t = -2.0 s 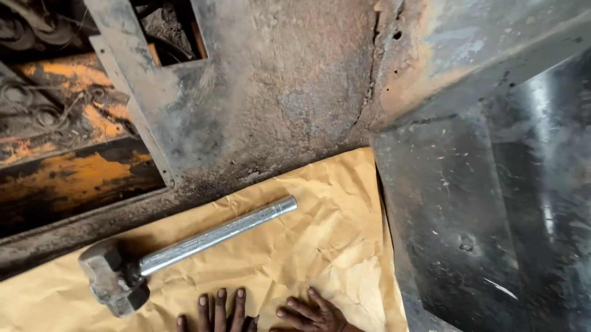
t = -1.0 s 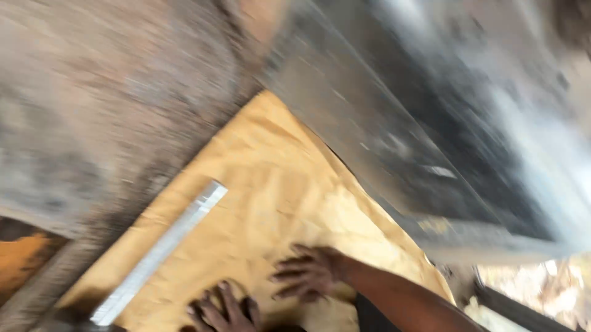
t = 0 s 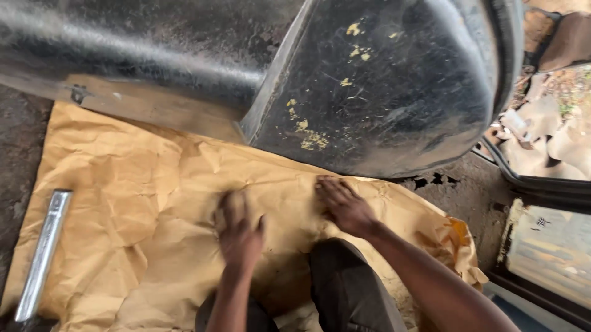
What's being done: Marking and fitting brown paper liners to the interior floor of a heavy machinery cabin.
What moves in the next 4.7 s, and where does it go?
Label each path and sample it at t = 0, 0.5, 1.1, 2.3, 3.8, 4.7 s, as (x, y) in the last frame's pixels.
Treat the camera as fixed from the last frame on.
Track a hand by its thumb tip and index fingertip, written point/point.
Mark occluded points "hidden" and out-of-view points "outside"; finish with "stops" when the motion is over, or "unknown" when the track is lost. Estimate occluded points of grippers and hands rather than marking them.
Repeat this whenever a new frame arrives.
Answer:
large brown paper sheet: (222, 226) (225, 231) (226, 239) (198, 225) (201, 218) (204, 210)
left hand: (266, 217)/(245, 191) (291, 189)/(264, 159) (140, 158)/(104, 139) (137, 128)/(73, 104) (123, 127)/(61, 100) (152, 137)/(97, 119)
right hand: (321, 215)/(317, 183) (350, 213)/(355, 185) (293, 225)/(286, 202) (163, 183)/(157, 140) (259, 189)/(251, 156) (307, 254)/(316, 226)

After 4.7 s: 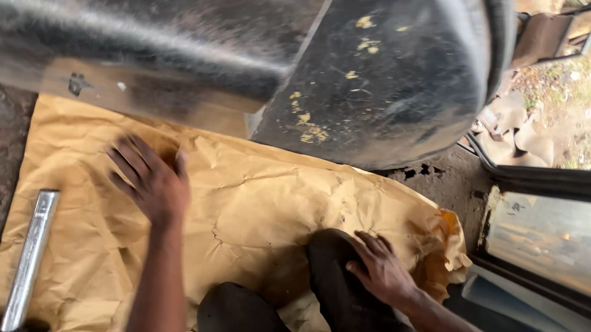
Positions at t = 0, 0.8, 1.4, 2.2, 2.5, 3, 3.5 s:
large brown paper sheet: (226, 221) (209, 250) stops
right hand: (347, 261)/(352, 233) (348, 209)/(367, 179) (352, 291)/(352, 260) outside/(354, 312) outside/(355, 319) outside/(347, 300) (350, 327)/(346, 292)

